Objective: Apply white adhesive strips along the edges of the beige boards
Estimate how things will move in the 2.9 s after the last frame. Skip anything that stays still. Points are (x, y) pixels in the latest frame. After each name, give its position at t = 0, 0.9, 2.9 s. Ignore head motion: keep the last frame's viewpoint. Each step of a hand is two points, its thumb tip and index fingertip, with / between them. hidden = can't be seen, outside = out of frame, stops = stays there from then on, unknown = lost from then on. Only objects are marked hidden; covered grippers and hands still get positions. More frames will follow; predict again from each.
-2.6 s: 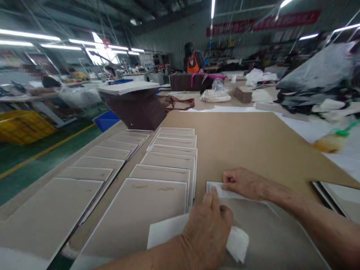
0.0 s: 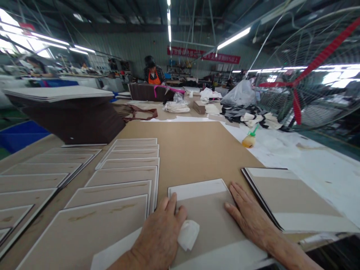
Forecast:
bundle of white strips: (157, 240) (176, 208) (157, 228)
beige board with dark brown back: (209, 221) (210, 232) hidden
left hand: (171, 229)/(180, 215) (170, 212)/(177, 206) (181, 188)/(184, 189)
right hand: (225, 204)/(229, 186) outside/(203, 227) unknown

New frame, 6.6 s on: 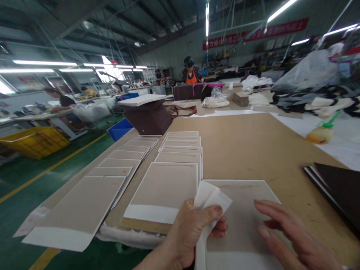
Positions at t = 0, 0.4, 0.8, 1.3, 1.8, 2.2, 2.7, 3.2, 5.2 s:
bundle of white strips: (206, 218) (224, 229) (222, 227) (212, 225) (210, 229) (193, 231) (192, 231) (192, 231) (220, 228)
white adhesive strip: hidden (239, 216) (236, 218) (259, 220) (322, 205) (244, 188) (231, 185) (230, 185) (234, 183)
left hand: (225, 208)/(221, 211) (238, 218)/(238, 215) (242, 217)/(242, 209) (232, 204)/(226, 199) (202, 225)/(213, 226) (209, 221)/(217, 212) (213, 221)/(218, 210) (211, 220)/(215, 206) (204, 216)/(214, 208)
right hand: (266, 234)/(260, 211) (249, 206)/(247, 218) (250, 202)/(241, 201) (275, 201)/(264, 199) (296, 182)/(293, 188) (224, 182)/(228, 184) (217, 183)/(219, 181) (218, 185)/(219, 182) (256, 177)/(260, 174)

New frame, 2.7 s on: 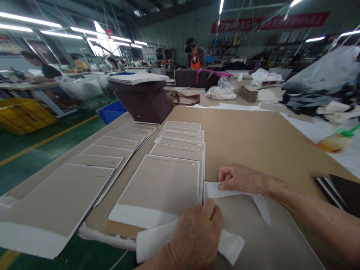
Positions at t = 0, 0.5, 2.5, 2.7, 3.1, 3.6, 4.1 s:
bundle of white strips: (188, 241) (189, 241) (221, 239) stops
white adhesive strip: (239, 193) (237, 192) (241, 189) (247, 186) (241, 192) (240, 191) (234, 190)
left hand: (214, 232)/(220, 218) (212, 231)/(216, 212) (203, 223)/(214, 213) (201, 223)/(213, 212) (201, 221)/(214, 211) (201, 220)/(214, 211) (200, 223)/(214, 212)
right hand: (221, 188)/(224, 185) (221, 189)/(223, 186) (267, 185)/(269, 181) (275, 177)/(276, 172) (268, 192)/(271, 186) (268, 191)/(270, 185) (254, 200)/(241, 184)

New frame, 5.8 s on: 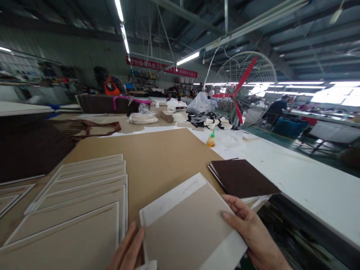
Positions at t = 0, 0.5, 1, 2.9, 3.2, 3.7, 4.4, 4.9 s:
beige board with dark brown back: (188, 229) (229, 181) stops
beige board with dark brown back: (67, 244) (67, 244) outside (194, 241) stops
white adhesive strip: hidden hidden hidden hidden (166, 251) (182, 244) (210, 214) (183, 218)

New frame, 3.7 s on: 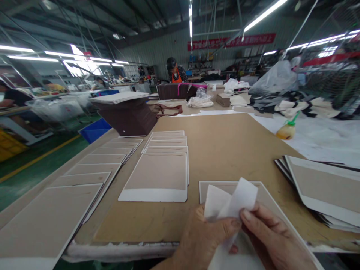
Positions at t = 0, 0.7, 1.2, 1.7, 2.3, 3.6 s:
bundle of white strips: (218, 225) (189, 237) (189, 231) (189, 230) (188, 229) (214, 225)
white adhesive strip: (239, 210) (275, 204) (236, 194) (232, 190) (231, 189) (230, 187)
left hand: (243, 223)/(237, 218) (208, 225)/(215, 221) (205, 222)/(212, 221) (205, 225)/(211, 220) (209, 217)/(212, 195) (205, 208)/(209, 195)
right hand: (246, 212)/(235, 206) (255, 185)/(255, 194) (220, 188)/(229, 195) (217, 185)/(224, 190) (217, 184)/(224, 189) (257, 184)/(260, 183)

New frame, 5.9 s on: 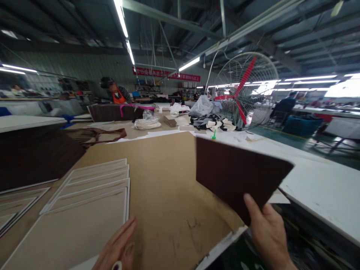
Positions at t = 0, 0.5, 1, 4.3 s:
beige board with dark brown back: (239, 176) (226, 176) (209, 176) (209, 176)
beige board with dark brown back: (70, 238) (70, 238) (82, 246) (180, 247)

